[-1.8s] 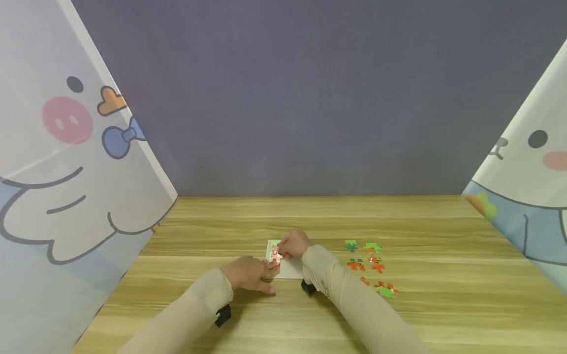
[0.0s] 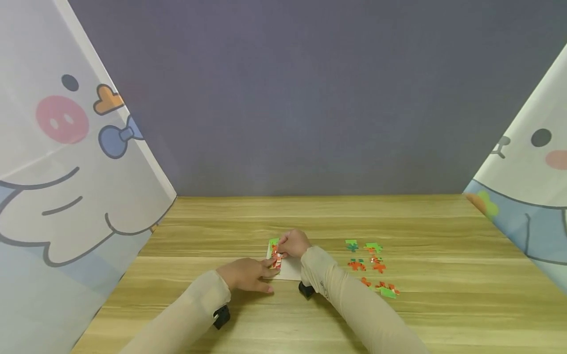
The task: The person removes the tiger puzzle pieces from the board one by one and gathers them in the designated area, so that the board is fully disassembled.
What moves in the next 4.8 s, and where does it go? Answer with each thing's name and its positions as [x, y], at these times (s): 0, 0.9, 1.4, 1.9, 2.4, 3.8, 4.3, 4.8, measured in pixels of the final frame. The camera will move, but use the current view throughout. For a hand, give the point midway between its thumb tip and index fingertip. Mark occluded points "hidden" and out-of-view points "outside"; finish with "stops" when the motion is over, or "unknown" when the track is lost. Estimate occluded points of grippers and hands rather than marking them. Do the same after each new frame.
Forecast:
green corner puzzle piece with orange patch: [274, 244] [274, 244] [274, 245] [276, 243] [292, 240] [338, 240] [362, 238] [380, 239]
right hand: [276, 254] [277, 252] [274, 250] [277, 247] [292, 241] [341, 237] [366, 236] [386, 240]

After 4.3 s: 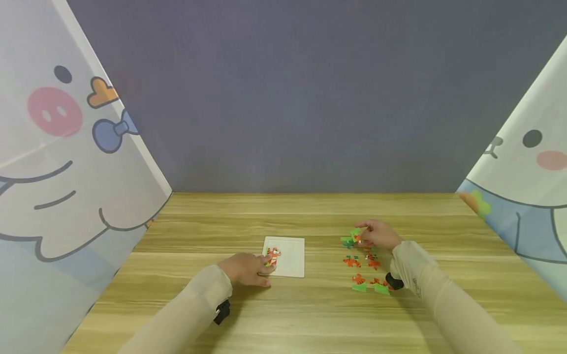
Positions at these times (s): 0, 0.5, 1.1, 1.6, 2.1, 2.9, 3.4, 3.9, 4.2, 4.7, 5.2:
green corner puzzle piece with orange patch: [357, 235] [375, 237] [388, 240] [390, 243] stops
right hand: [361, 234] [380, 237] [395, 239] [399, 241] [402, 243] unknown

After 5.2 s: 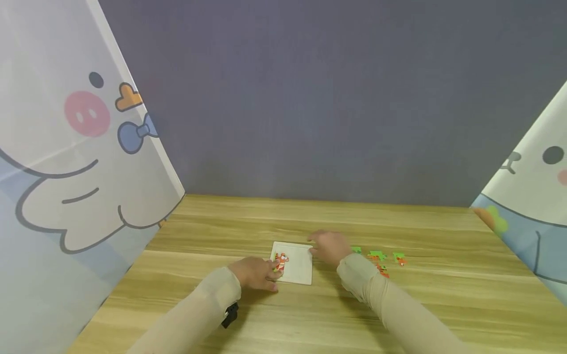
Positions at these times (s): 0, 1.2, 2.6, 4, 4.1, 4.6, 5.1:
orange tiger face puzzle piece: [281, 259] [279, 258] [277, 258] [328, 254] [332, 253] [360, 258] [383, 257]
left hand: [278, 290] [278, 290] [278, 291] [275, 270] stops
right hand: [309, 251] [288, 267] [283, 264] [334, 260] [341, 261] [370, 266] [394, 266]

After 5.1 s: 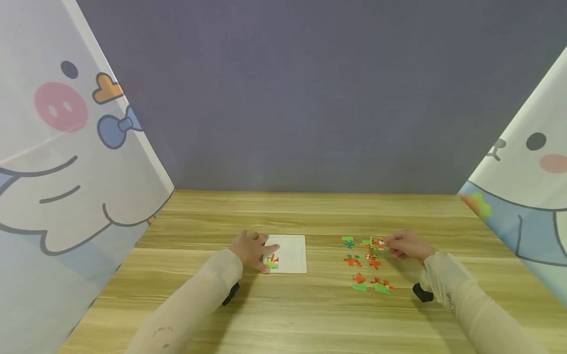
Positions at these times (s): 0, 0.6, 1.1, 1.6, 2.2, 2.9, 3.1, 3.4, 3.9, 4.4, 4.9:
orange tiger face puzzle piece: [377, 243] [395, 255] [397, 257] stops
right hand: [388, 252] [408, 264] [409, 265] [409, 269] [410, 269] [402, 259] [385, 253] [360, 249] [327, 250] [300, 258] [279, 264]

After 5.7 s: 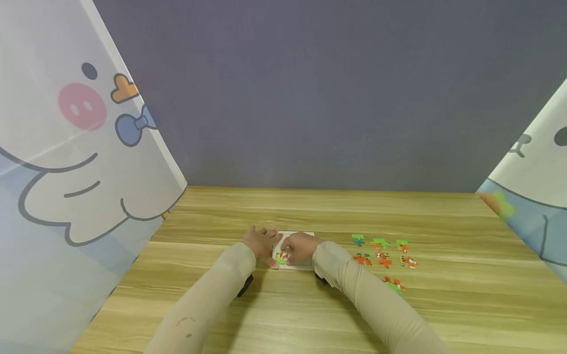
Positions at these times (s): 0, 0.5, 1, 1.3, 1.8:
green, orange and white corner puzzle piece: [282, 258] [281, 257] [287, 254] [302, 253] hidden
right hand: [283, 262] [280, 258] [285, 253] [302, 251] unknown

